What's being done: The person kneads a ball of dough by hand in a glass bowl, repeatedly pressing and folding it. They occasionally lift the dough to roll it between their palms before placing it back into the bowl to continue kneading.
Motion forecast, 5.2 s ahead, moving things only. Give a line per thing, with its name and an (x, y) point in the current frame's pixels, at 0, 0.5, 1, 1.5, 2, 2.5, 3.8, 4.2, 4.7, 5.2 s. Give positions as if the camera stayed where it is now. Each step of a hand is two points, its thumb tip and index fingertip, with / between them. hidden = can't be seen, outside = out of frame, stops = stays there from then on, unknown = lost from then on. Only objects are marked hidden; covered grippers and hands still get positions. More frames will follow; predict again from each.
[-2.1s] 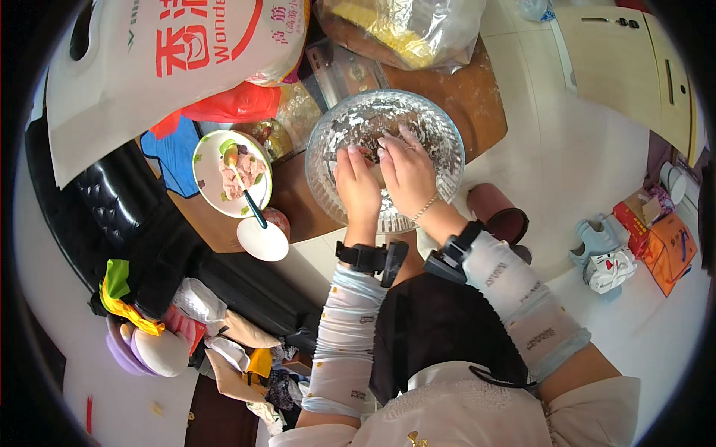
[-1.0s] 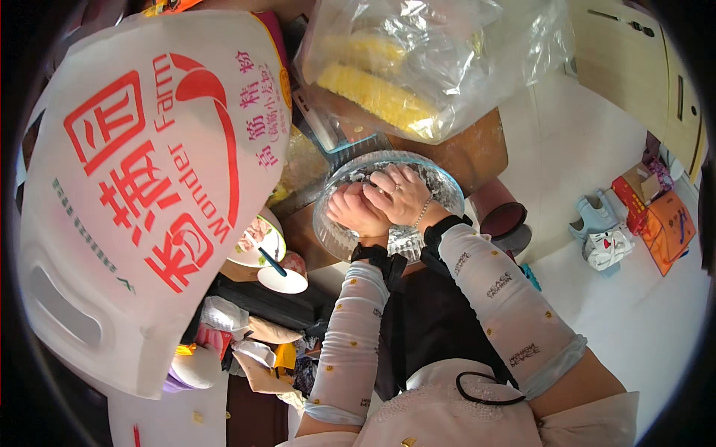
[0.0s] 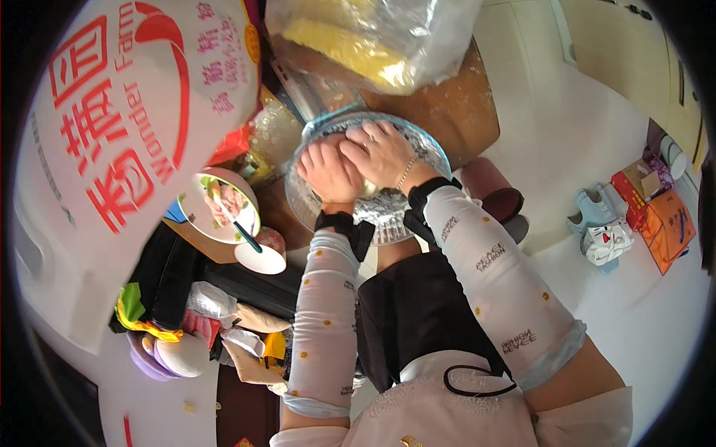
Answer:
pale ball of dough: (360, 177) (362, 166) (371, 177) (376, 192) (380, 207) (382, 192) hidden hidden (378, 167) (366, 166)
left hand: (350, 148)/(341, 136) (353, 181)/(337, 141) (358, 191)/(351, 175) (357, 184)/(352, 170) (365, 196)/(361, 189) (361, 171)/(355, 165) (369, 146)/(356, 134) (371, 146)/(359, 135) (353, 134)/(345, 120) (367, 179)/(343, 151)
right hand: (352, 158)/(346, 147) (378, 172)/(367, 129) (389, 180)/(379, 164) (374, 185)/(373, 174) (387, 187)/(396, 183) (387, 165)/(396, 156) (367, 146)/(368, 137) (370, 149)/(366, 137) (361, 131)/(359, 123) (380, 157)/(372, 138)

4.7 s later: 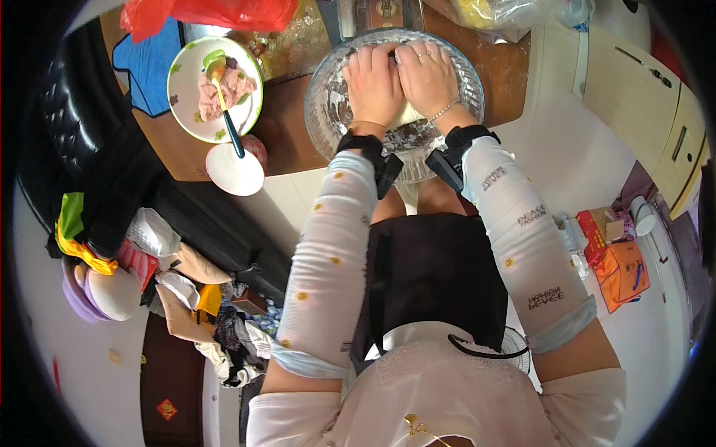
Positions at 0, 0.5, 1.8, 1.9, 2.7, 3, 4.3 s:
pale ball of dough: (403, 103) (387, 100) hidden hidden hidden hidden (388, 95)
left hand: (389, 62)/(387, 47) (383, 114)/(371, 77) (382, 87)/(375, 81) (382, 86)/(375, 80) (393, 88)/(383, 73) (394, 90)/(385, 75) (370, 120)/(353, 81)
right hand: (398, 63)/(399, 55) (405, 96)/(406, 74) (396, 92)/(399, 84) (397, 89)/(399, 79) (392, 94)/(390, 80) (391, 97)/(389, 83) (407, 100)/(425, 54)

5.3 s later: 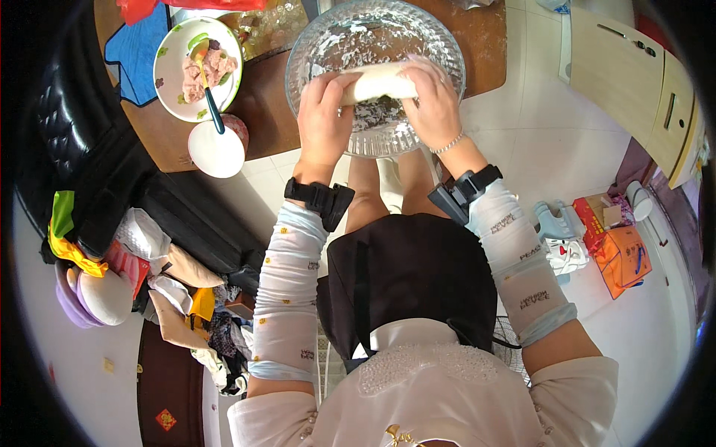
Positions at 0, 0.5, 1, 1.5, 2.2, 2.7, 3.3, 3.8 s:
pale ball of dough: (377, 84) (385, 83) (370, 102) (374, 145) (409, 152) (402, 178) (375, 137) (380, 93)
left hand: (350, 100)/(354, 79) (390, 87)/(373, 63) (321, 91)/(330, 83) (357, 97)/(363, 67) (341, 105)/(382, 96) (425, 197)/(431, 171) (392, 154)/(393, 114) (359, 71)/(359, 55)
right hand: (404, 91)/(404, 72) (395, 68)/(416, 57) (383, 120)/(396, 97) (357, 177)/(377, 103) (396, 110)/(397, 124) (374, 121)/(394, 142) (379, 64)/(362, 94) (419, 40)/(392, 37)

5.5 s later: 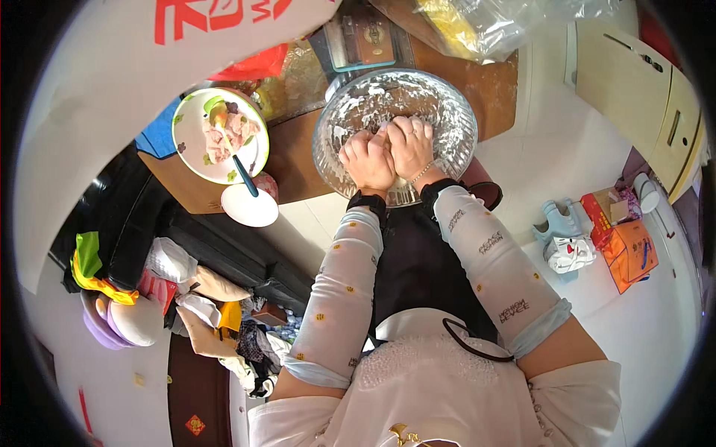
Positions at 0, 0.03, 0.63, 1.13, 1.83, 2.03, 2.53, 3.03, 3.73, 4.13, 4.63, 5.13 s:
pale ball of dough: hidden hidden (390, 159) (389, 153) (387, 142) (401, 136) (399, 128) (399, 129) (400, 132) (399, 129) (391, 134) (400, 137)
left hand: (385, 140)/(382, 128) (385, 140)/(382, 128) (379, 145)/(366, 115) (398, 165)/(366, 135) (393, 150)/(382, 136) (412, 143)/(393, 128) (420, 116)/(404, 79) (409, 88)/(396, 51) (411, 77)/(397, 42) (416, 105)/(402, 71) (363, 112)/(352, 87) (403, 142)/(393, 128)
right hand: (382, 141)/(384, 125) (382, 141)/(384, 125) (406, 127)/(403, 114) (424, 141)/(424, 124) (431, 137)/(429, 121) (432, 138)/(431, 122) (423, 142)/(425, 121) (365, 145)/(356, 125) (365, 155)/(358, 136) (361, 147)/(356, 128) (431, 133)/(437, 121) (410, 139)/(408, 126)

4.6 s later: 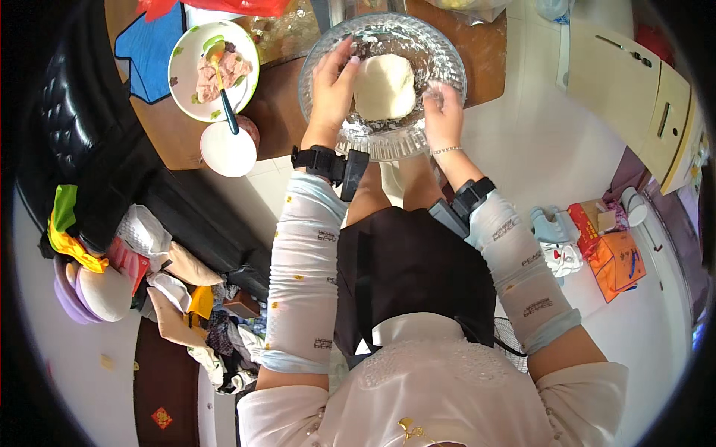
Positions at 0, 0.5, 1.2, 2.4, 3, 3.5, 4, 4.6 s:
left hand: (359, 62)/(351, 41) (395, 96)/(386, 80) (402, 114)/(397, 89) (379, 59)/(379, 50) (382, 59)/(383, 54) (371, 39)/(372, 29) (379, 100)/(370, 54) (374, 112)/(390, 91)
right hand: (424, 94)/(431, 84) (402, 101)/(402, 89) (399, 61)/(402, 78) (382, 67)/(385, 62) (383, 67)/(386, 61) (383, 48)/(388, 47) (402, 95)/(394, 47) (416, 106)/(402, 86)

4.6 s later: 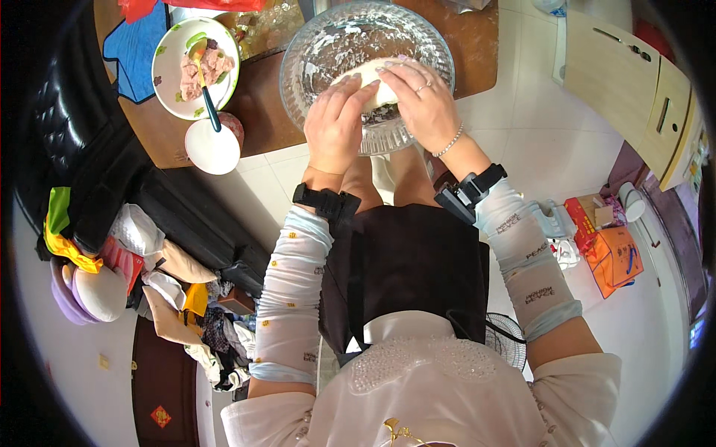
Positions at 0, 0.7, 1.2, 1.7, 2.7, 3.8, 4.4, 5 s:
pale ball of dough: (374, 83) (366, 90) (363, 79) (372, 92) (374, 78) (373, 105) hidden hidden
left hand: (356, 105)/(371, 83) (349, 54)/(344, 45) (355, 59)/(351, 49) (367, 60)/(359, 52) (365, 84)/(357, 51) (371, 61)/(372, 61) (360, 60)/(350, 43) (367, 65)/(357, 55)
right hand: (401, 98)/(385, 77) (363, 48)/(369, 45) (363, 53)/(366, 39) (361, 56)/(355, 42) (380, 81)/(403, 58) (403, 89)/(387, 90) (355, 66)/(360, 53) (357, 71)/(362, 48)

